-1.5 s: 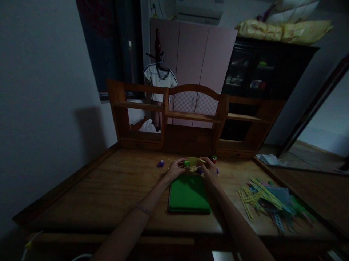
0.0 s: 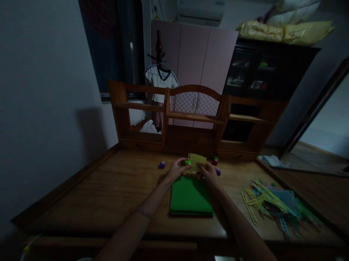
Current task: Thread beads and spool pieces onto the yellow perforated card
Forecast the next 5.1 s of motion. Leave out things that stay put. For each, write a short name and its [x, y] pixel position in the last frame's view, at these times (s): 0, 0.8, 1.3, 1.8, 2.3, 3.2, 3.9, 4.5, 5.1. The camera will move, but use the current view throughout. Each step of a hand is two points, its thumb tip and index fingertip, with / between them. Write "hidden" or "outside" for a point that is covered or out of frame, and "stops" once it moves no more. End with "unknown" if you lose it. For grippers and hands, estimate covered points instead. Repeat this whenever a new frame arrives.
yellow perforated card: [197, 162] [195, 163] [193, 165] [193, 165] [193, 166] [192, 168] [196, 163] stops
left hand: [192, 167]/[189, 160] [192, 167]/[190, 162] [192, 166]/[190, 162] [192, 167]/[190, 161] [192, 168]/[190, 163] [190, 168]/[189, 164] [191, 164]/[190, 161] [182, 158]/[182, 157] [188, 165]/[185, 158]

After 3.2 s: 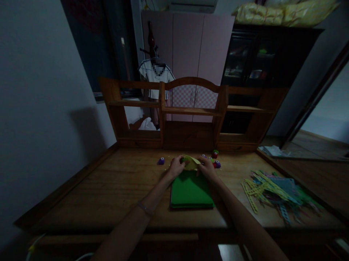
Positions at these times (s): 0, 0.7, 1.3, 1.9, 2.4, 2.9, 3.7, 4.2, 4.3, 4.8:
yellow perforated card: [191, 162] [195, 157] [195, 157] [197, 155] stops
small green craft punch: [184, 159] [185, 157] [184, 156] [182, 154] [181, 156] [177, 155] [177, 159] [173, 156] [174, 155] [180, 154]
left hand: [189, 162]/[188, 158] [190, 159]/[189, 156] [181, 153]/[181, 152] [187, 159]/[183, 152] [177, 150]/[184, 157] [173, 149]/[182, 156] [177, 153]/[178, 160] [172, 150]/[175, 157] [174, 150]/[176, 154] [184, 155]/[183, 149]
right hand: [198, 165]/[194, 163] [199, 157]/[197, 158] [200, 157]/[198, 158] stops

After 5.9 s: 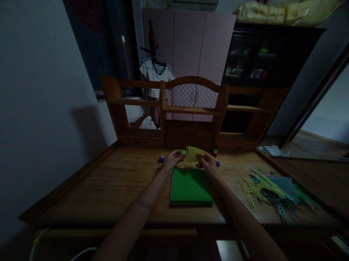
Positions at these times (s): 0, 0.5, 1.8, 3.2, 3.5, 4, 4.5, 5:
small green craft punch: [183, 152] [186, 155] [186, 156] [186, 156] [185, 156] [182, 155] [178, 154] [175, 152]
left hand: [185, 155]/[183, 151] [189, 160]/[187, 153] [191, 161]/[188, 154] [190, 160]/[189, 156] [189, 159]/[188, 155] [188, 158]/[186, 155] [182, 152]/[182, 151] [172, 147]/[177, 152]

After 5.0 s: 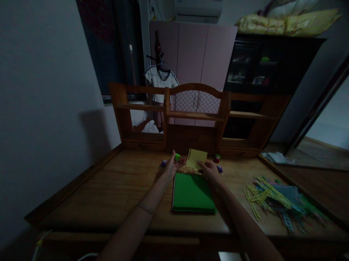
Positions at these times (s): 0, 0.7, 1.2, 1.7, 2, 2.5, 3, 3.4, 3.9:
small green craft punch: [177, 157] [175, 158] [180, 156] [185, 157] [186, 158] [188, 162] stops
left hand: [174, 152]/[180, 157] [170, 153]/[179, 160] [184, 156]/[182, 155] [188, 160]/[187, 155] [189, 161]/[188, 156] [192, 166]/[189, 159] stops

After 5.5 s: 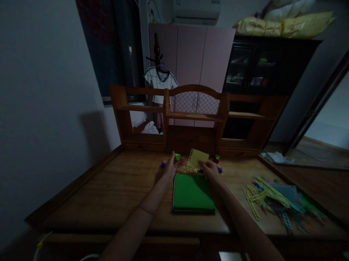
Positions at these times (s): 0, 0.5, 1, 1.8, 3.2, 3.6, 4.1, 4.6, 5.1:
yellow perforated card: [198, 159] [198, 159] [198, 159] [199, 158] [200, 157] [204, 155] [199, 158] stops
small green craft punch: [177, 157] [177, 157] [177, 159] [179, 158] [183, 158] [182, 158] [184, 156] [186, 158] [188, 159]
left hand: [174, 152]/[179, 157] [173, 153]/[179, 160] [173, 154]/[180, 161] [178, 154]/[181, 159] [187, 161]/[185, 158] [186, 162]/[184, 155] [183, 157]/[184, 152] [185, 158]/[185, 155] [187, 159]/[187, 157]

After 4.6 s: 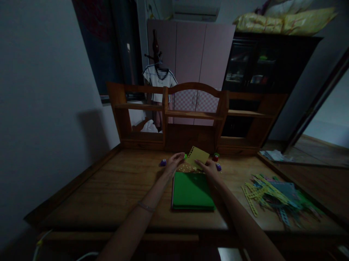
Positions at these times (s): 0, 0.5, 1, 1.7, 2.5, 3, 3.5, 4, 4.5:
left hand: [184, 156]/[184, 154] [186, 157]/[187, 155] [188, 160]/[188, 157] [191, 165]/[190, 160] stops

